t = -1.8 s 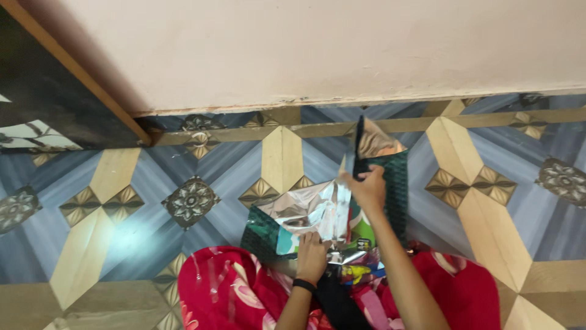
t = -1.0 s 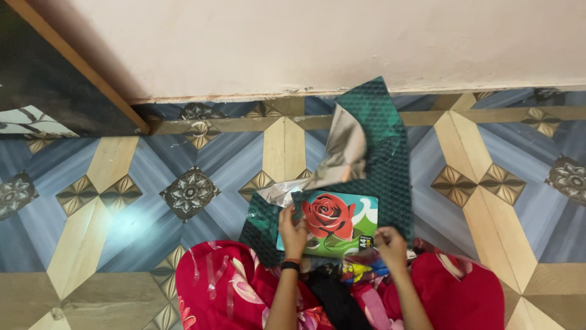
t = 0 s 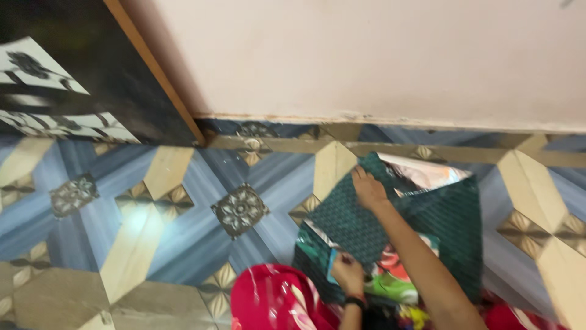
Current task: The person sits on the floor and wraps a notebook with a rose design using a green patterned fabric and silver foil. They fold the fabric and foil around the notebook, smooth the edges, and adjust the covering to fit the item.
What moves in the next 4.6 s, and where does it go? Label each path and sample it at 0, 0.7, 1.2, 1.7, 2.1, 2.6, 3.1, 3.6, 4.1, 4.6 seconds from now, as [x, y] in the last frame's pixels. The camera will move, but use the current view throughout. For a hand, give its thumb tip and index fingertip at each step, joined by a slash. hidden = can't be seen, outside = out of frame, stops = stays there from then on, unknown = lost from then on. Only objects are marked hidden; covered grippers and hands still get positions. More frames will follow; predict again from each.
green patterned foil wrapping sheet: [394, 215] [402, 220] [419, 244] [410, 246] [406, 247] [406, 246] [407, 251] stops
notebook with rose cover: [385, 268] [387, 265] hidden hidden hidden [338, 269] stops
clear tape strip: [271, 286] [271, 286] [271, 286] [271, 286] [271, 286] [271, 286] [271, 286] [266, 287] [267, 297] outside
clear tape strip: [280, 295] [280, 295] [280, 295] [280, 295] [280, 295] [280, 295] [280, 295] [280, 295] [277, 304] [291, 314]
left hand: [347, 254]/[348, 256] [348, 250]/[345, 248] [340, 245]/[339, 242] [348, 247]/[342, 239] [351, 267]/[341, 243] [371, 296]/[353, 263] [253, 301]/[251, 287] [254, 289]/[262, 277] [258, 299]/[265, 287] outside
right hand: [362, 195]/[352, 172] [429, 227]/[426, 223] [463, 297]/[464, 299] [381, 280]/[374, 257] [367, 274]/[370, 250] [365, 274]/[357, 256] stops

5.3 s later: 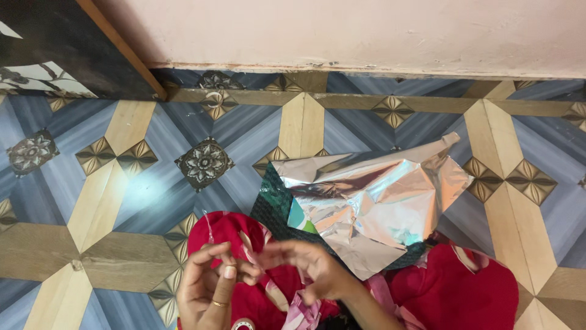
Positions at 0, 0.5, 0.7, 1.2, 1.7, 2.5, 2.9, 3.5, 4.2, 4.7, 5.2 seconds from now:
clear tape strip: [245, 261] [214, 259] [169, 271] [181, 270] [310, 261] [324, 240] [316, 232] [319, 234] [317, 226] stops
clear tape strip: [256, 264] [250, 263] [250, 253] [228, 279] [234, 284] stops
left hand: [231, 270]/[226, 248] [179, 263]/[172, 254] [137, 274]/[130, 272] [160, 268]/[156, 264] [306, 262]/[300, 247] [308, 250]/[302, 244] [308, 244]/[309, 239] [308, 246]/[308, 243] [310, 236]/[308, 236] stops
right hand: [312, 298]/[276, 253] [263, 275]/[267, 272] [254, 254]/[257, 250] [240, 300]/[228, 279] [338, 262]/[319, 243] [335, 231]/[336, 231] [325, 219]/[322, 216] [323, 216]/[325, 214] [319, 207]/[323, 203] [321, 208]/[324, 205] [320, 211]/[332, 203]

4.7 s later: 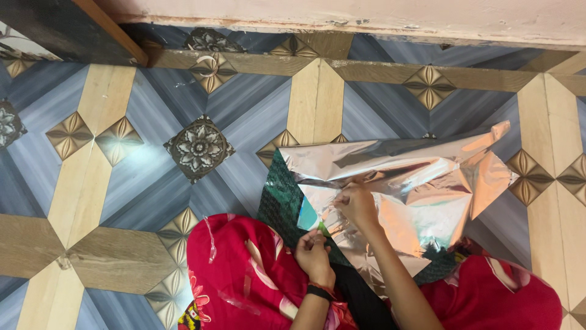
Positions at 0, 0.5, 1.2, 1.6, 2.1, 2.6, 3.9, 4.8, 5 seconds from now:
clear tape strip: [327, 214] [330, 217] [328, 219] [322, 228] [322, 223] [330, 227] [338, 235] stops
left hand: [319, 234]/[317, 233] [318, 232]/[315, 231] [317, 228]/[313, 225] [314, 227]/[313, 226] [317, 230]/[317, 228] [318, 227]/[318, 225] [333, 243]/[332, 239] stops
right hand: [335, 205]/[338, 201] [332, 206]/[347, 198] [356, 207]/[356, 210] [334, 243]/[326, 236] [333, 236]/[326, 231] [353, 235]/[338, 228] [347, 240]/[343, 237] [344, 239]/[342, 236] [344, 236]/[337, 236]

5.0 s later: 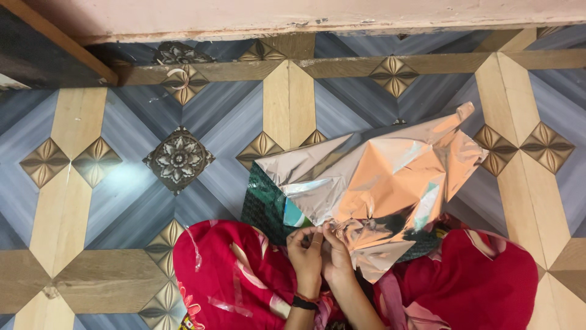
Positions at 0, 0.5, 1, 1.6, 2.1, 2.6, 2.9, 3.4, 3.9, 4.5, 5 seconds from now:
clear tape strip: [322, 225] [321, 223] [322, 224] [322, 224] [321, 225] [322, 224] [323, 221] [322, 224] [322, 220] [323, 217] [316, 213]
left hand: [319, 232]/[316, 230] [315, 226]/[317, 226] [318, 229]/[319, 226] [317, 229]/[319, 228] [320, 231]/[320, 231] [322, 232]/[315, 225] [322, 232]/[320, 225] [319, 231]/[318, 227] [319, 225]/[317, 220] [318, 224]/[325, 225] [318, 211]/[318, 218]
right hand: [327, 226]/[321, 227] [326, 227]/[324, 224] [327, 228]/[323, 226] [329, 227]/[329, 224] [327, 221]/[325, 222] [330, 225]/[326, 220] [333, 223]/[329, 218] [331, 225]/[328, 220] [330, 224]/[327, 224] [330, 225]/[327, 223] [335, 242]/[332, 239]

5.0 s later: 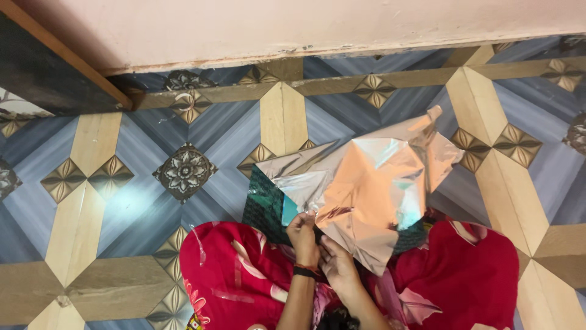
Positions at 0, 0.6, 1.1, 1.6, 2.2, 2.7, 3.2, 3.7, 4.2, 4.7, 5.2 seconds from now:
green patterned foil wrapping sheet: [353, 190] [351, 188] [351, 187] [350, 180] [337, 147] [342, 152] [341, 147] [346, 153] [339, 153] [336, 152] [335, 148]
notebook with rose cover: [289, 212] [289, 212] [289, 212] [289, 212] [289, 212] [289, 212] [334, 198] stops
clear tape strip: [310, 215] [307, 210] [305, 207] [300, 207] [309, 207] [309, 204] [291, 179] [274, 155] [259, 133] [258, 130] [261, 119]
left hand: [312, 213]/[312, 219] [306, 206]/[311, 214] [303, 208]/[311, 216] [288, 212]/[303, 210] [307, 210]/[313, 206] [308, 209]/[311, 209] [263, 153]/[260, 149] [263, 137]/[260, 129] [261, 133]/[257, 126] [255, 131]/[258, 124] [252, 120]/[260, 116]
right hand: [329, 242]/[327, 240] [343, 241]/[341, 243] [347, 239]/[344, 240] [369, 213]/[365, 202] [279, 94]/[280, 89] [341, 190]/[344, 178] [344, 196]/[342, 189] [344, 203]/[344, 197] stops

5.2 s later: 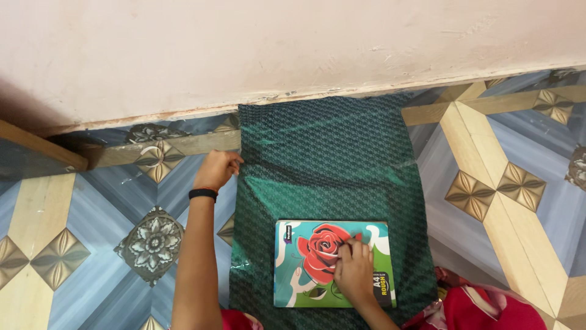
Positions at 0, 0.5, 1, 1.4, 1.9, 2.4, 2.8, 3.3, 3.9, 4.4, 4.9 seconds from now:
green patterned foil wrapping sheet: [330, 202] [336, 207] [336, 207] [336, 207] [336, 207] [336, 207] [334, 196] [333, 192] [329, 184] stops
notebook with rose cover: [333, 263] [336, 268] [340, 282] [339, 282] [338, 277] [342, 280] [336, 257] [341, 231] [340, 230] [342, 236] [342, 240]
clear tape strip: [242, 162] [215, 140] [270, 200] outside outside outside stops
left hand: [231, 168]/[240, 163] [212, 143]/[213, 135] [264, 219]/[267, 213] outside outside [311, 320]/[295, 295] [304, 269]/[274, 260] [301, 241]/[281, 238] [292, 240]/[285, 238] [292, 240]/[282, 237] [299, 258]/[282, 245]
right hand: [341, 260]/[341, 252] [340, 259]/[342, 249] [346, 255]/[347, 247] [348, 255]/[347, 245] [348, 269]/[348, 258] [396, 259]/[401, 250] [380, 256]/[390, 242] [379, 244]/[385, 228] [382, 242]/[386, 230] [381, 246]/[388, 235] [379, 248]/[385, 238]

